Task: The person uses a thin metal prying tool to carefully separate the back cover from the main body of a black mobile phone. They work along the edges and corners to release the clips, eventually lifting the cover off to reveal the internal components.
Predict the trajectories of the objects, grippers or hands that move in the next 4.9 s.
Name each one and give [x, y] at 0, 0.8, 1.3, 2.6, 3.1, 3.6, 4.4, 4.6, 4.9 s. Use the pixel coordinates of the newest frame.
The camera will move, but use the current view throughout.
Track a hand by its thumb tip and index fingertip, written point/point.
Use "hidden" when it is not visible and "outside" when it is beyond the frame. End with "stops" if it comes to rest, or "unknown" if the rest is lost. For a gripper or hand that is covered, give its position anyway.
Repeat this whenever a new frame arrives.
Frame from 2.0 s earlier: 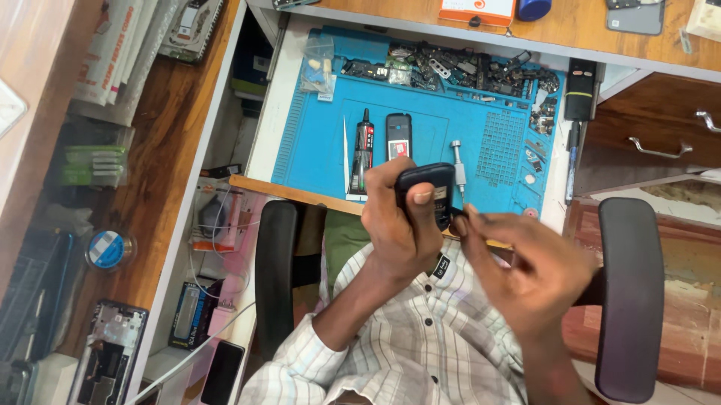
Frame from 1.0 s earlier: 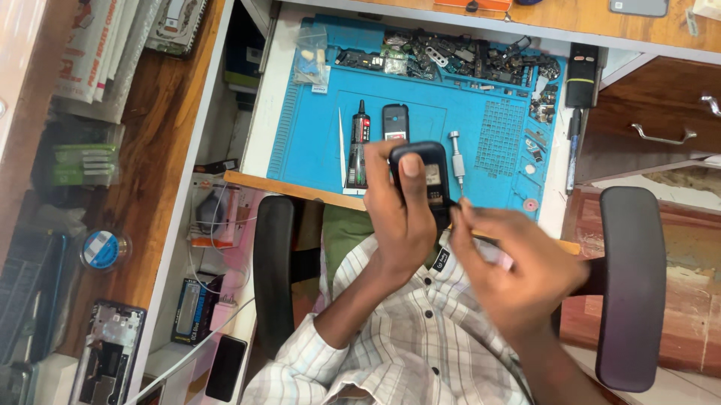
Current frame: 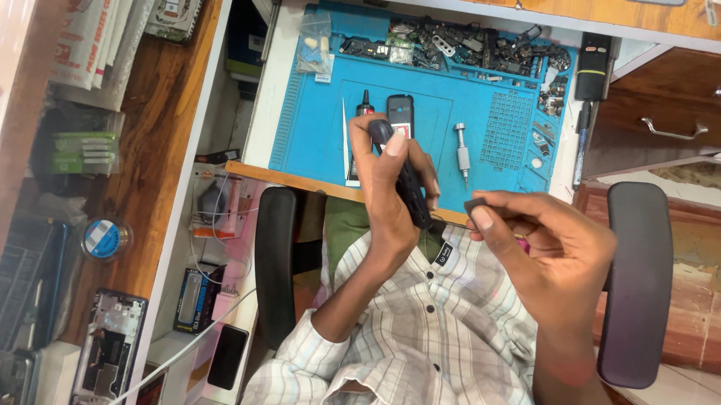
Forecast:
black keypad mobile phone: [401, 175] [406, 178] [402, 179] [402, 179] [400, 183] [398, 188] [387, 183] [387, 182] [385, 192]
thin flat metal prying tool: [475, 208] [449, 213] [442, 205] [439, 215] [444, 226] [443, 224] [437, 221] [438, 217] [442, 214]
left hand: [396, 136]/[392, 126] [418, 152]/[391, 139] [430, 156]/[388, 143] [417, 148]/[391, 142] [381, 150]/[378, 139] [388, 163]/[372, 148] [366, 144]/[364, 141] [366, 146]/[360, 148] [372, 159]/[350, 161]
right hand: [482, 212]/[487, 192] [452, 217]/[465, 203] [453, 217]/[459, 206] [450, 221]/[447, 211] [450, 233]/[461, 220] [451, 232]/[459, 221] [445, 233]/[457, 218] [444, 230]/[456, 215] [446, 224]/[455, 218]

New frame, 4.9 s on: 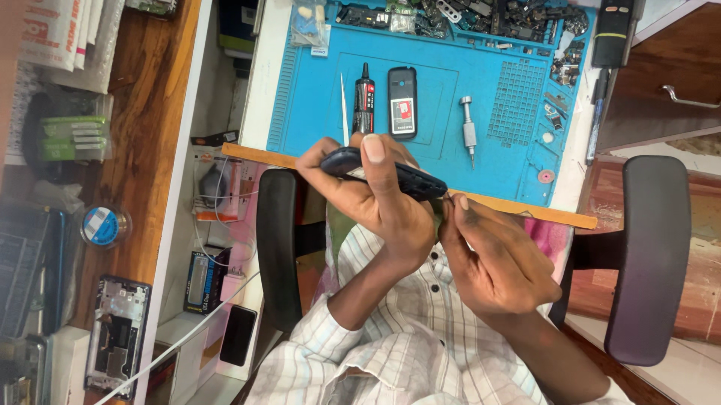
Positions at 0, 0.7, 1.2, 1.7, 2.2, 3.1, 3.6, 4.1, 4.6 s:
black keypad mobile phone: [384, 174] [386, 184] [387, 193] [392, 197] [392, 196] [379, 176] [374, 169] [371, 167] [376, 162]
thin flat metal prying tool: [447, 197] [445, 194] hidden hidden hidden [437, 203] [433, 190] [427, 194] [433, 178]
left hand: [369, 139]/[346, 142] [394, 156]/[355, 170] [407, 166]/[363, 180] [423, 171]/[369, 185] [421, 172]/[369, 182] [364, 140]/[347, 143] [342, 135]/[336, 138] [334, 129]/[350, 134] [357, 131]/[346, 129]
right hand: [451, 208]/[461, 202] [448, 208]/[457, 195] [448, 213]/[461, 200] [444, 209]/[457, 198] [444, 206]/[455, 194] [448, 203]/[450, 187] [437, 200]/[444, 187] [432, 201]/[439, 188] [435, 186]/[446, 182]

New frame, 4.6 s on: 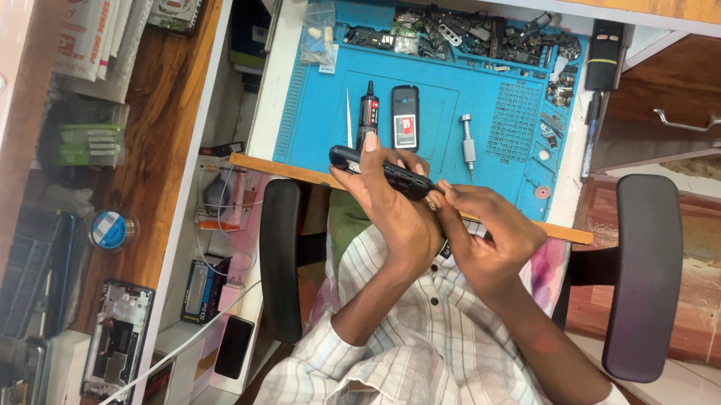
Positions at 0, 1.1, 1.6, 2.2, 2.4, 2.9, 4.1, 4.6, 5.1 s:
black keypad mobile phone: [384, 173] [401, 172] [418, 147] [467, 201] [451, 201] [440, 182] [452, 170] [467, 179] [456, 191]
thin flat metal prying tool: [437, 190] [460, 194] [483, 179] [528, 164] [544, 158] [507, 183] [495, 183] [499, 180] [508, 168]
left hand: [368, 144]/[356, 142] [400, 141]/[378, 138] [369, 112]/[410, 103] [479, 246]/[493, 128] [477, 233]/[470, 118] [447, 171]/[458, 130] [454, 178]/[427, 98] [475, 214]/[457, 133] [450, 183]/[478, 136]
right hand: [439, 198]/[450, 194] [471, 204]/[481, 190] [468, 189]/[480, 150] [505, 174]/[497, 166] [540, 164]/[553, 124] [509, 190]/[518, 172] [497, 194]/[525, 151] [511, 184]/[524, 165] [515, 167]/[529, 159]

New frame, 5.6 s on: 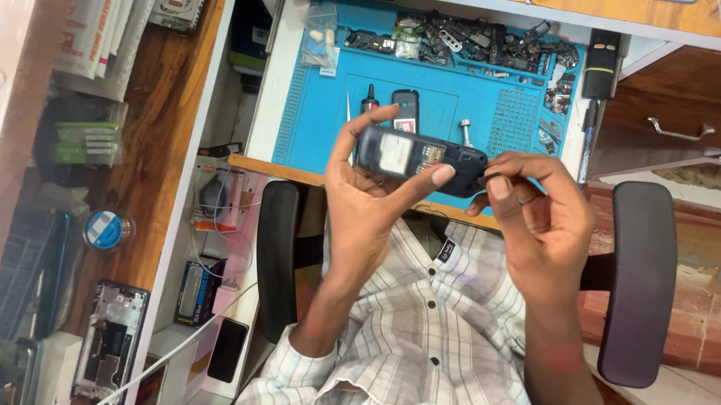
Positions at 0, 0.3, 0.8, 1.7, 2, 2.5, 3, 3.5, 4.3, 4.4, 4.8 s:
black keypad mobile phone: [421, 161] [411, 155] [416, 155] [404, 164] [403, 165] [389, 186] [381, 171] [389, 169] [391, 178] [392, 178] [388, 173]
thin flat metal prying tool: [491, 180] [475, 186] [484, 185] [474, 184] [474, 184] [462, 198] [444, 201] [448, 200] [457, 194] [458, 190] [454, 186]
left hand: [440, 172]/[396, 107] [432, 150]/[377, 104] [440, 147]/[386, 109] [420, 143]/[373, 132] [421, 145]/[371, 133] [428, 165]/[367, 166] [425, 159]/[377, 129] [387, 138]/[366, 120] [410, 149]/[362, 143] [413, 150]/[359, 143] [421, 148]/[350, 134]
right hand: [498, 181]/[498, 178] [482, 188]/[483, 177] [493, 185]/[500, 171] [477, 188]/[490, 191] [474, 191]/[487, 189] [462, 204]/[472, 202] [450, 203]/[460, 193] [454, 209]/[469, 199] [455, 198]/[469, 193] stops

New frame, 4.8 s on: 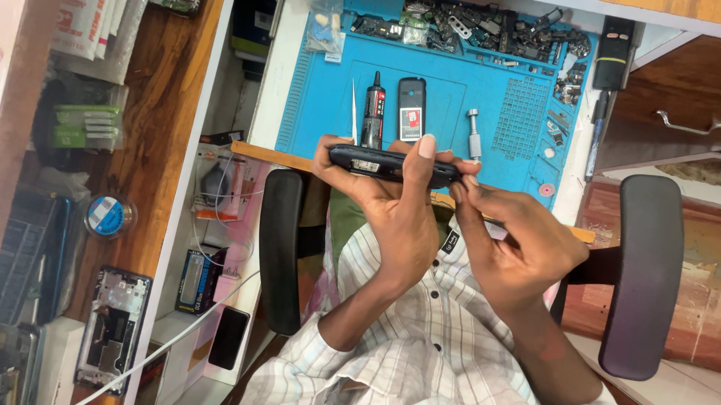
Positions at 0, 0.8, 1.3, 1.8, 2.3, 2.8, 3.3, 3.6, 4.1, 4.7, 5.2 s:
black keypad mobile phone: [394, 166] [397, 182] [399, 185] [392, 183] [397, 165] [397, 162] [391, 168] [393, 167] [393, 168] [382, 176] [382, 174]
thin flat metal prying tool: [462, 181] [473, 192] [472, 185] [456, 181] [457, 190] [450, 196] [444, 193] [442, 189] [442, 190] [438, 191] [437, 196]
left hand: [429, 141]/[355, 126] [456, 168]/[374, 151] [453, 167]/[373, 152] [446, 165]/[361, 151] [455, 165]/[361, 109] [443, 185]/[359, 113] [419, 168]/[355, 111] [404, 159]/[368, 118] [410, 161]/[365, 123] [432, 173]/[344, 137] [430, 177]/[344, 129]
right hand: [462, 188]/[476, 189] [473, 197]/[488, 191] [476, 194]/[492, 188] [465, 197]/[475, 188] [470, 194]/[475, 186] [462, 203]/[471, 194] [459, 198]/[469, 185] [449, 197]/[459, 185] [450, 193]/[456, 184] [440, 202]/[450, 198] [452, 204]/[449, 187]

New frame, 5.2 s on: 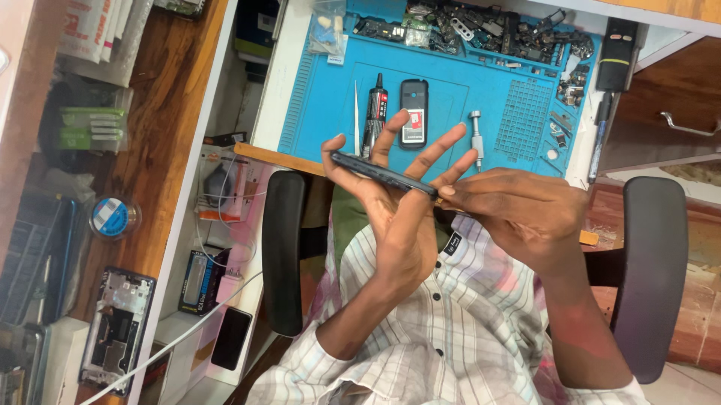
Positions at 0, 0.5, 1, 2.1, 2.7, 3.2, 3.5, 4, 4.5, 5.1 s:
black keypad mobile phone: [384, 175] [392, 166] [384, 165] [388, 170] [379, 175] [391, 176] [398, 172] [404, 172] [416, 178] [425, 175]
thin flat metal prying tool: [439, 197] [444, 188] [455, 190] [437, 188] [435, 192] [442, 196] [447, 193] [459, 212] hidden hidden
left hand: [432, 178]/[346, 131] [441, 181]/[360, 116] [395, 155]/[356, 119] [393, 160]/[358, 124] [419, 179]/[336, 135] [396, 171]/[357, 124] [398, 170]/[369, 119] [458, 207]/[360, 102] [457, 218]/[389, 115] [459, 208]/[394, 114]
right hand: [454, 204]/[451, 188] [470, 191]/[457, 182] [457, 195]/[468, 185] [440, 200]/[449, 191] [438, 203]/[447, 198] [454, 194]/[455, 188] [456, 195]/[466, 187] [475, 197]/[470, 186] [434, 229]/[458, 189] [450, 210]/[464, 190]

